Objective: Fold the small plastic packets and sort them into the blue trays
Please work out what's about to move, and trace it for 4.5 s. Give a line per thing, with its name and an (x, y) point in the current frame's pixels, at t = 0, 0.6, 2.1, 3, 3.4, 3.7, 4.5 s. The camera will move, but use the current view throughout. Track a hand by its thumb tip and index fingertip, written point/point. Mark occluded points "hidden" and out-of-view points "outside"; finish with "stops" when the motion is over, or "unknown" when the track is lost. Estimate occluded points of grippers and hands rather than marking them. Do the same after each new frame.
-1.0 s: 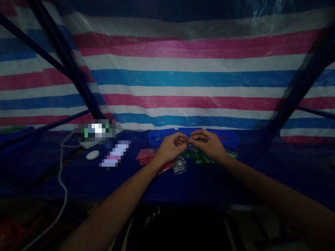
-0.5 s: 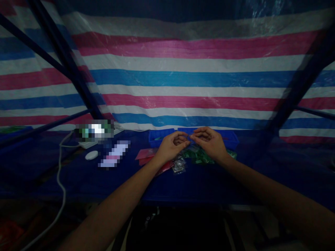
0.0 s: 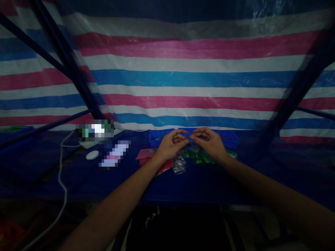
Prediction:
left hand: (189, 143)/(187, 133) (187, 140)/(184, 131) (186, 148)/(188, 144) (187, 141)/(186, 135) (187, 145)/(185, 137) (186, 146)/(184, 138) (187, 140)/(186, 134)
right hand: (193, 138)/(195, 134) (195, 136)/(198, 131) (192, 140)/(190, 139) stops

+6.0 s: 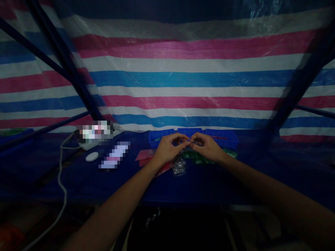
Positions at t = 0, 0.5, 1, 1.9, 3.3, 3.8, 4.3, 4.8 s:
small clear plastic packet: (191, 142) (192, 144) (191, 144) (191, 143) (188, 138) (200, 126) hidden hidden
left hand: (189, 144)/(189, 140) (191, 146)/(192, 145) (190, 145)/(190, 144) (190, 144)/(190, 143) (186, 140)/(186, 140) (190, 156)/(190, 147) (184, 148)/(187, 149) (188, 149)/(189, 149)
right hand: (191, 146)/(192, 144) (193, 149)/(195, 147) (192, 148)/(193, 145) (194, 145)/(194, 144) (192, 142)/(191, 143) (205, 128)/(205, 128) (198, 138)/(196, 137) (196, 163)/(194, 161)

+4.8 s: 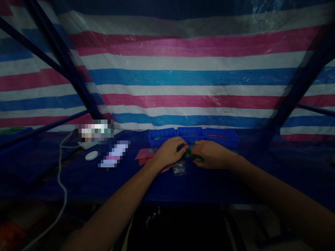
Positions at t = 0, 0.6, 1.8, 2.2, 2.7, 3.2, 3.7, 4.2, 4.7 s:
small green plastic packet: (191, 151) (192, 145) (189, 137) (193, 133) (187, 135) (189, 137) (186, 138) (177, 133) hidden
left hand: (188, 148)/(190, 148) (191, 148)/(191, 144) (188, 140)/(188, 136) (190, 142)/(191, 134) (187, 139)/(187, 134) (186, 140)/(189, 136) (185, 142)/(187, 140) (177, 138)/(179, 134) (171, 139)/(171, 137)
right hand: (197, 162)/(195, 160) (196, 142)/(195, 137) (193, 142)/(192, 139) (195, 137)/(199, 134) (194, 139)/(195, 131) (194, 139)/(193, 136) (194, 142)/(191, 140) (194, 141)/(190, 140) (200, 140)/(196, 138)

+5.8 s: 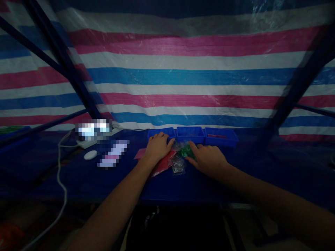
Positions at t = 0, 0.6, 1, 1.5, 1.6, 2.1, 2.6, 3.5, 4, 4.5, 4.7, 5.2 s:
small green plastic packet: (186, 150) (189, 148) (190, 142) (191, 136) (191, 136) (190, 135) (188, 135) (189, 134) (189, 134) (188, 135) (187, 135) (190, 134)
left hand: (174, 140)/(170, 139) (185, 142)/(187, 135) (190, 149)/(191, 135) (187, 141)/(188, 133) (186, 141)/(187, 132) (186, 139)/(183, 131) (187, 140)/(186, 133) (188, 140)/(186, 131) (188, 140)/(186, 131) (188, 141)/(186, 132) (188, 141)/(185, 132) (184, 136)/(185, 132)
right hand: (187, 157)/(191, 145) (194, 140)/(192, 139) (192, 139)/(189, 144) (191, 140)/(189, 138) (191, 142)/(190, 137) (192, 141)/(193, 136) (191, 140)/(193, 135) (193, 139)/(195, 132) (192, 140)/(194, 133) (192, 142)/(192, 135) (191, 143)/(192, 134) (193, 139)/(194, 135)

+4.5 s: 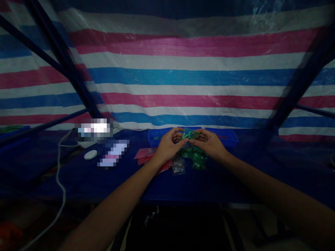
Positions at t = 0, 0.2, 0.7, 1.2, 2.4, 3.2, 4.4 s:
small green plastic packet: (188, 135) (188, 135) (190, 134) (185, 134) (188, 136) (191, 135) (194, 126)
left hand: (188, 141)/(186, 132) (188, 141)/(185, 132) (184, 135)/(185, 132) (185, 137)/(182, 129) (187, 141)/(187, 133) (185, 140)/(189, 139) (190, 146)/(190, 140)
right hand: (192, 142)/(192, 135) (191, 143)/(192, 134) (193, 139)/(195, 135) (194, 138)/(192, 130) (191, 142)/(191, 134) (198, 138)/(194, 138) (200, 132)/(197, 126)

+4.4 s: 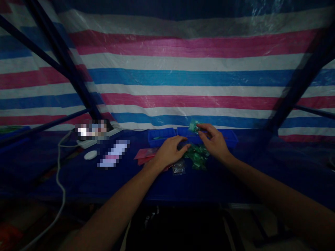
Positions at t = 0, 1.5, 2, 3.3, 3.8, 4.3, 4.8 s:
small clear plastic packet: hidden hidden (178, 155) (188, 142) (185, 142) (186, 142) (189, 139)
left hand: (190, 146)/(190, 140) (173, 138)/(170, 138) (183, 138)/(186, 138) (188, 143)/(187, 136) (184, 136)/(187, 139) (188, 145)/(187, 137) (186, 139)/(184, 136)
right hand: (200, 133)/(197, 126) (184, 172)/(174, 159) (184, 161)/(179, 161) (191, 143)/(191, 136) (193, 145)/(187, 140) (191, 144)/(189, 139) (194, 138)/(195, 135)

